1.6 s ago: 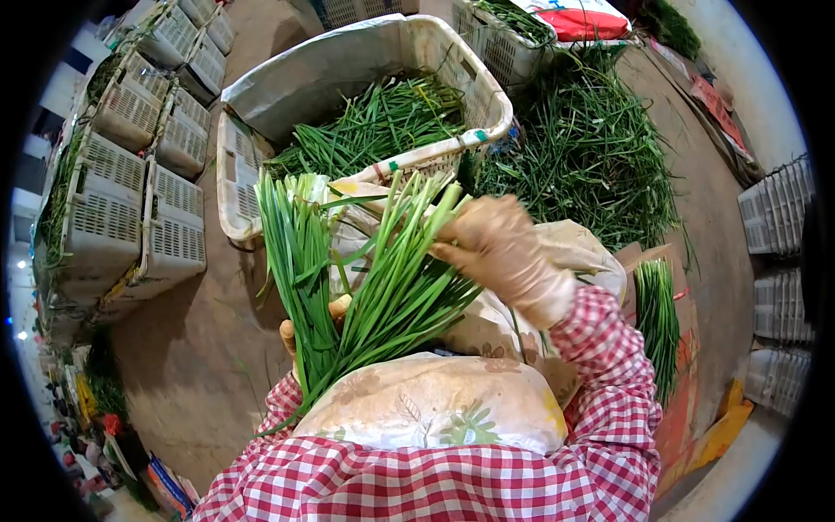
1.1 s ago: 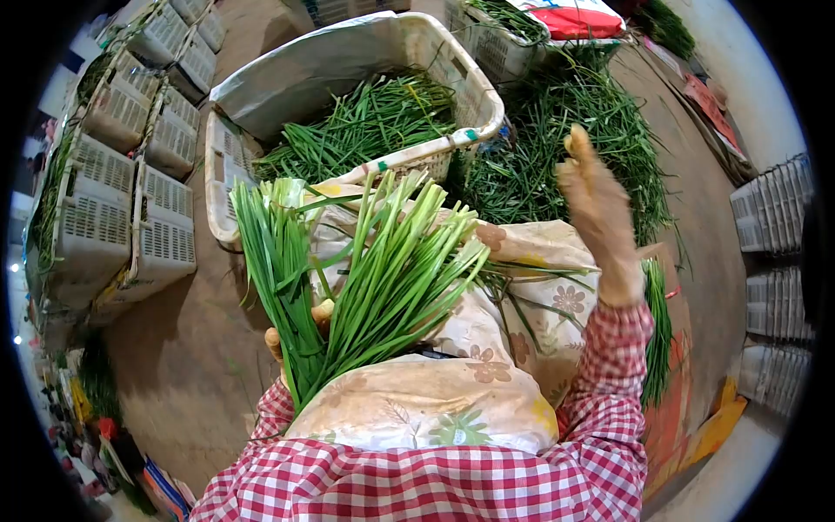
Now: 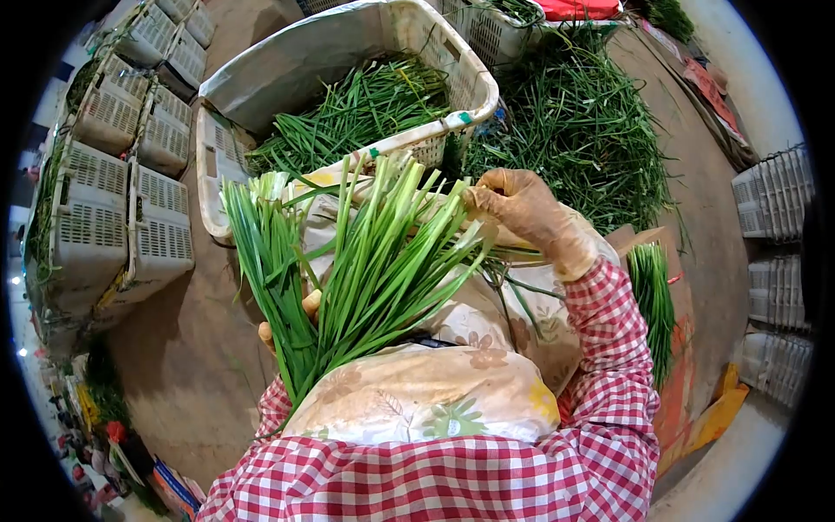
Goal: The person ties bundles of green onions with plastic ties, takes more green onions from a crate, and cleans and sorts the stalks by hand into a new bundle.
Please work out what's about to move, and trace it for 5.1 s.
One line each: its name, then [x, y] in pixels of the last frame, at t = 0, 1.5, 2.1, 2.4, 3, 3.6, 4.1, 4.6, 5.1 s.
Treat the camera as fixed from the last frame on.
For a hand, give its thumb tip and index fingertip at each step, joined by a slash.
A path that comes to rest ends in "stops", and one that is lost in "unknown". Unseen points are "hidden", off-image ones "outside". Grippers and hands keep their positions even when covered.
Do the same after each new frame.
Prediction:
bunch of green onions: [350, 281] [346, 281] [346, 283] [340, 293] [330, 277] [371, 307] [330, 331] [302, 310] [319, 305]
left hand: [257, 324]/[290, 290] [263, 325]/[292, 300] [257, 324]/[316, 300] [260, 336]/[321, 308] [296, 385]/[355, 315] [346, 389]/[370, 344] [262, 346]/[332, 327] [249, 351]/[308, 309] [246, 330]/[309, 290]
right hand: [465, 193]/[469, 208] [475, 207]/[472, 199] [566, 154]/[572, 130] [467, 250]/[461, 237] [564, 117]/[565, 91] [420, 284]/[416, 266] [468, 161]/[466, 178] [410, 275]/[376, 250] [395, 284]/[352, 234]

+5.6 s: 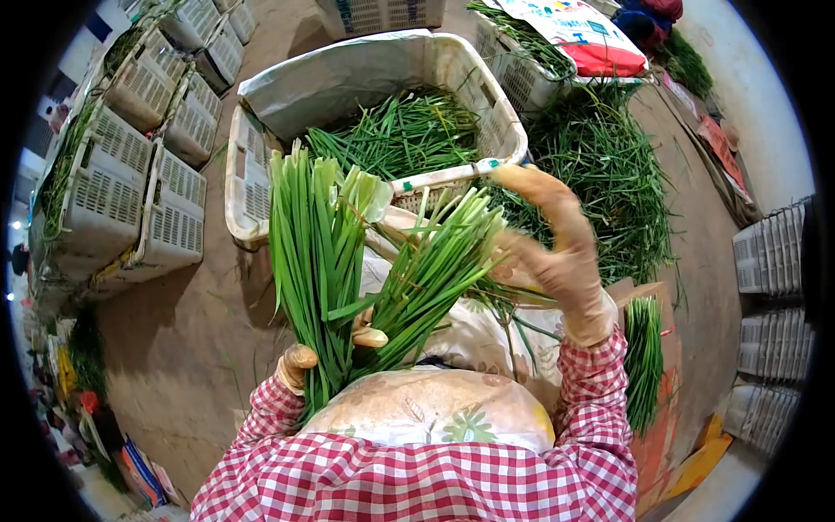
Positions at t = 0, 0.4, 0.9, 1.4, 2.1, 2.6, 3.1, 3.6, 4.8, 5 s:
bunch of green onions: [365, 287] [383, 312] [385, 305] [390, 313] [388, 308] [380, 312] [389, 307] [385, 307] [365, 318] [360, 315]
left hand: [313, 362]/[362, 301] [291, 353]/[364, 338] [287, 338]/[359, 333] [286, 329]/[349, 323] [303, 336]/[376, 316] [288, 328]/[345, 316] [286, 326]/[346, 325] [284, 330]/[325, 312] [290, 333]/[362, 322] [289, 328]/[365, 319]
right hand: [510, 225]/[511, 182] [489, 206]/[477, 220] [543, 205]/[544, 191] [516, 272]/[511, 262] [493, 260]/[485, 262] [660, 161]/[655, 161] [521, 256]/[519, 249] [593, 199]/[597, 193] [500, 227]/[489, 221] [439, 282]/[443, 251]

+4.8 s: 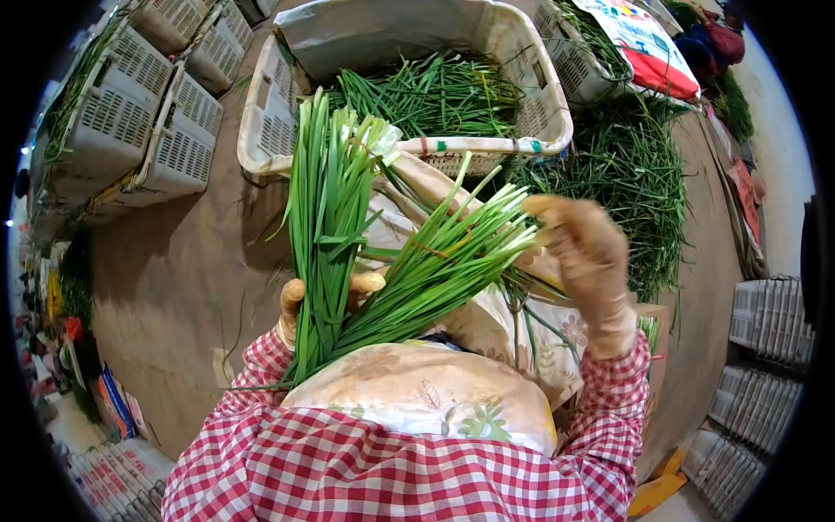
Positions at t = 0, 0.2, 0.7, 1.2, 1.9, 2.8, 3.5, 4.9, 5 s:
bunch of green onions: [378, 281] [374, 277] [374, 270] [376, 271] [406, 266] hidden [397, 267] [397, 278] [393, 277]
left hand: [289, 285]/[373, 285] [290, 280]/[377, 281] [291, 259]/[366, 255] [275, 279]/[338, 267] [275, 287]/[341, 281] unknown
right hand: [553, 213]/[541, 203] [468, 257]/[478, 223] [432, 390]/[442, 390] [637, 216]/[644, 204] [536, 207]/[531, 213] [677, 207]/[691, 202] [554, 246]/[508, 221] [474, 265]/[494, 216] [470, 261]/[481, 228]

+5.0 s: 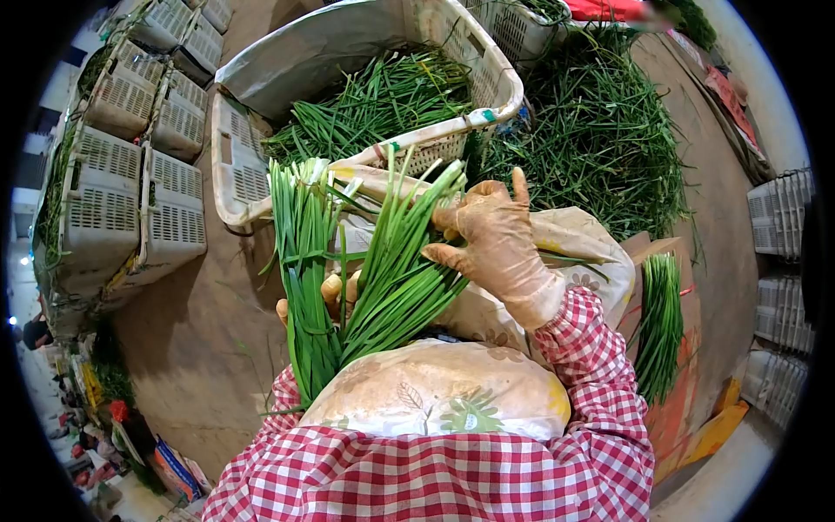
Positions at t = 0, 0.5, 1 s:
right hand: [435, 251]/[436, 216] [503, 225]/[496, 239] [660, 243]/[623, 230]

